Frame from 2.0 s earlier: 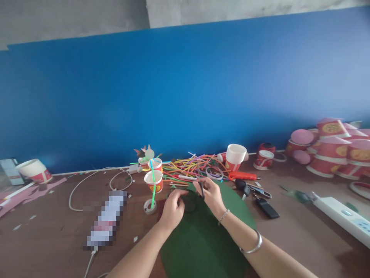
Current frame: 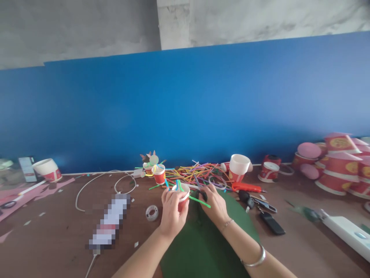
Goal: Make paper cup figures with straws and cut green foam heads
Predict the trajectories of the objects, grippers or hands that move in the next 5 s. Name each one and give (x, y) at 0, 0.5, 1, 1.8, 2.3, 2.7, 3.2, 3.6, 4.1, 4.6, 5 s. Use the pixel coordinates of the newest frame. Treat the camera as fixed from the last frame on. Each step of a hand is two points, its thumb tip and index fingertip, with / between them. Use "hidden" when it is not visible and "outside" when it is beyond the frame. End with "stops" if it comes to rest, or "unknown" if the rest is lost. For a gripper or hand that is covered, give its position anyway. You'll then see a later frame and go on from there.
left hand: (184, 201)/(187, 197) (185, 201)/(187, 196) (188, 202)/(189, 197) (184, 204)/(187, 199) (185, 205)/(188, 201) (187, 202)/(187, 198) (184, 202)/(187, 200) (182, 204)/(187, 203) (186, 205)/(189, 199) (184, 204)/(187, 205) (183, 205)/(187, 208)
right hand: (202, 194)/(200, 192) (194, 196)/(189, 194) (195, 196)/(192, 200) (192, 204)/(189, 203) (192, 201)/(190, 205) (193, 202)/(188, 200) (192, 203)/(186, 201) (190, 205)/(186, 198) (189, 203)/(189, 203) (189, 205)/(189, 206) (190, 204)/(191, 211)

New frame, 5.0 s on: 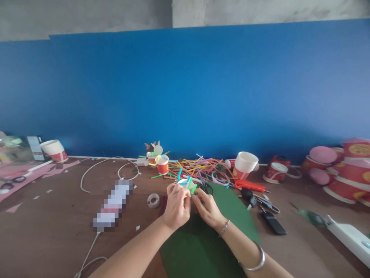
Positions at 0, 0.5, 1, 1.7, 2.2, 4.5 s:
red paper cup with green and blue straws: (186, 188) (188, 186) (186, 187) (185, 187) (185, 188) (183, 198)
left hand: (186, 197)/(190, 200) (186, 196)/(188, 185) (186, 193)/(178, 173) (191, 192)/(182, 175) (191, 194)/(180, 172) (183, 181)/(185, 182)
right hand: (193, 197)/(193, 203) (196, 193)/(193, 189) (194, 197)/(193, 185) (196, 190)/(194, 190) (195, 190)/(193, 190) (217, 205)/(207, 217)

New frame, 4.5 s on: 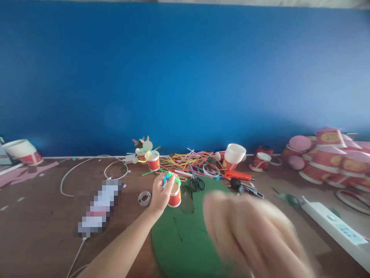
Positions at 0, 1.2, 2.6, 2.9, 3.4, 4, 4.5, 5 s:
red paper cup with green and blue straws: (174, 194) (170, 186) (164, 184) (163, 181) (161, 180) stops
white double-sided tape roll: (211, 171) (180, 172) (187, 168) (190, 169) (189, 172) stops
left hand: (174, 177)/(176, 177) (176, 182)/(182, 173) (161, 174)/(148, 162) (177, 198)/(187, 191) (177, 192)/(186, 175) (176, 189)/(185, 183) (177, 188)/(185, 180) (179, 186)/(185, 181)
right hand: (207, 200)/(198, 211) (183, 183)/(176, 177) (184, 181)/(180, 179) (186, 181)/(184, 172) (184, 182)/(178, 177) (185, 184)/(178, 175) (184, 185)/(178, 179) (185, 184)/(179, 182)

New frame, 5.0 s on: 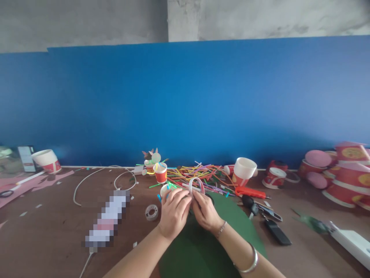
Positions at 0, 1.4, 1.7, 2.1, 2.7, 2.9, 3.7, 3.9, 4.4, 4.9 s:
red paper cup with green and blue straws: (168, 194) (168, 194) (169, 195) (169, 195) (168, 196) (172, 199) (184, 207) (186, 211) (182, 215) (183, 218)
white double-sided tape roll: (196, 188) (190, 189) (193, 187) (193, 186) (219, 187) stops
left hand: (188, 201)/(193, 197) (184, 201)/(189, 202) (185, 203)/(189, 203) (184, 204)/(190, 204) (183, 197)/(190, 194) (181, 195)/(187, 192) (183, 193)/(182, 191) (187, 189)/(189, 190) (189, 194)/(191, 195) (188, 190)/(185, 201)
right hand: (194, 200)/(187, 197) (192, 200)/(182, 193) (194, 205)/(186, 191) (196, 202)/(186, 191) (202, 189)/(194, 185) (192, 192)/(191, 194) (190, 191)/(192, 180) (194, 186)/(197, 177) (193, 190)/(191, 192) (194, 191)/(192, 193)

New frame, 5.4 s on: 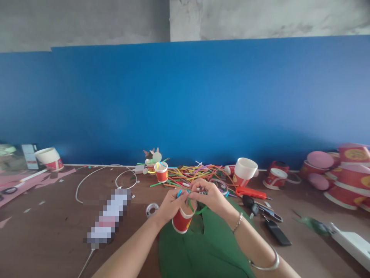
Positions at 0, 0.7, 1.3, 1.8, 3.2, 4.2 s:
red paper cup with green and blue straws: (183, 219) (185, 222) (187, 203) (186, 199) (184, 196) (181, 198)
white double-sided tape roll: (220, 185) (220, 185) (220, 185) (220, 185) (220, 185) (206, 177)
left hand: (189, 193)/(186, 203) (190, 191)/(189, 199) (186, 189)/(187, 192) (188, 192)/(190, 190) (189, 198)/(192, 192) (177, 191)/(178, 188)
right hand: (189, 193)/(192, 193) (191, 191)/(194, 191) (194, 187)/(192, 189) (191, 190)/(190, 196) (193, 194)/(194, 199) (205, 177)/(200, 175)

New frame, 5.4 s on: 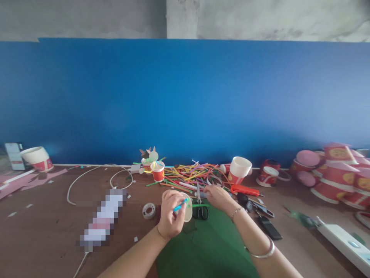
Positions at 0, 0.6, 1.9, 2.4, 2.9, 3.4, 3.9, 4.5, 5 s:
red paper cup with green and blue straws: (186, 209) (180, 205) stops
small glue tube: (204, 195) (199, 185) (189, 203) (188, 201) (201, 181) (205, 193) (209, 194) (209, 194) hidden
round green foam cutout: (188, 224) (188, 224) (188, 224) (188, 224) (188, 224) (188, 224) (185, 221) (186, 227) (175, 185)
left hand: (183, 205)/(186, 203) (176, 195)/(177, 193) (175, 194)/(177, 193) (176, 194)/(177, 193) (175, 193)/(176, 193) stops
right hand: (211, 194)/(203, 193) (200, 187)/(197, 182) (186, 203)/(182, 196) (188, 204)/(183, 198) (203, 183)/(202, 181) (217, 195)/(215, 199) (194, 222)/(186, 214) (195, 220)/(188, 217) (183, 183)/(179, 181)

